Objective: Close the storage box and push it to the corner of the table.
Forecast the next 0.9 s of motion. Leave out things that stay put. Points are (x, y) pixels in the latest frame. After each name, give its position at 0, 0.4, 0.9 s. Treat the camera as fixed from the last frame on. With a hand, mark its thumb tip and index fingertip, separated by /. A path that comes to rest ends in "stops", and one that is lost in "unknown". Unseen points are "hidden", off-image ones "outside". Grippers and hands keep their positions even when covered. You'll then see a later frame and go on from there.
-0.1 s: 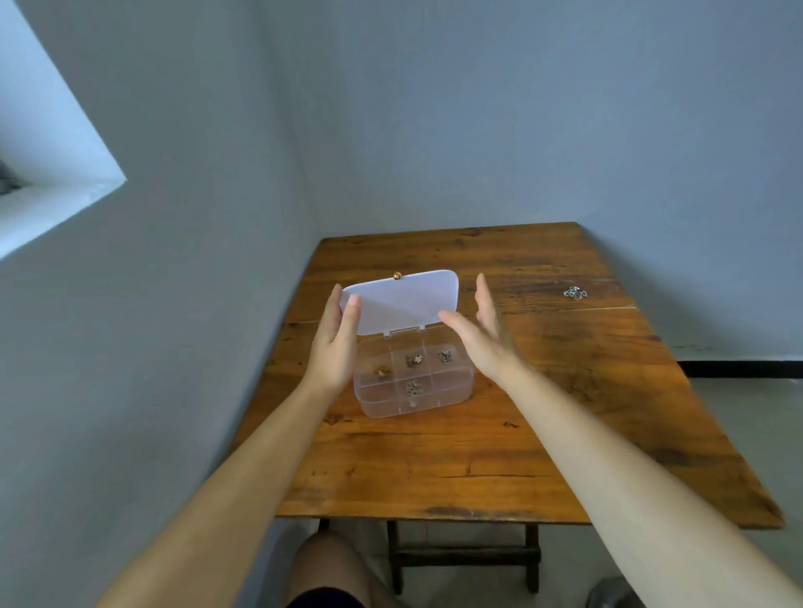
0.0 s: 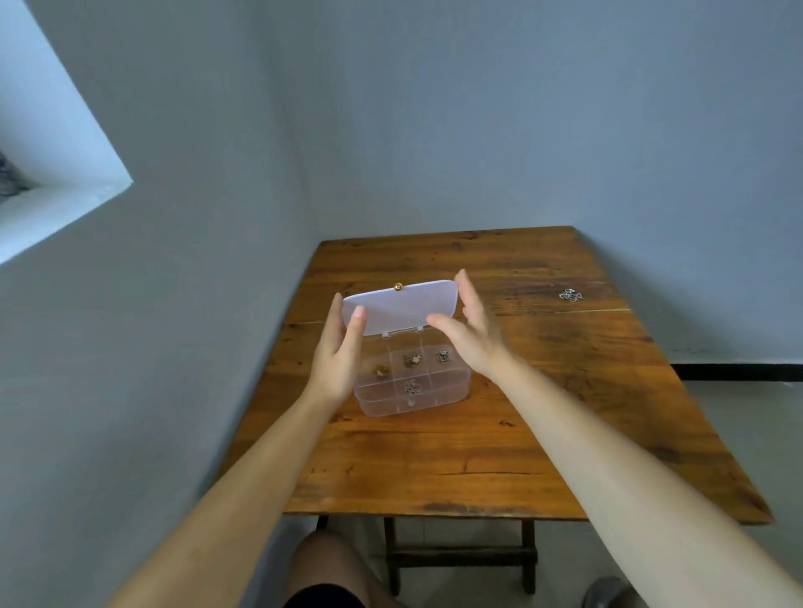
clear plastic storage box with white hinged lid: (406, 346) (409, 370) (406, 364)
left hand: (361, 310)/(340, 292) (399, 391)/(350, 346) (407, 407)/(379, 356)
right hand: (426, 313)/(461, 271) (436, 384)/(464, 328) (434, 409)/(456, 347)

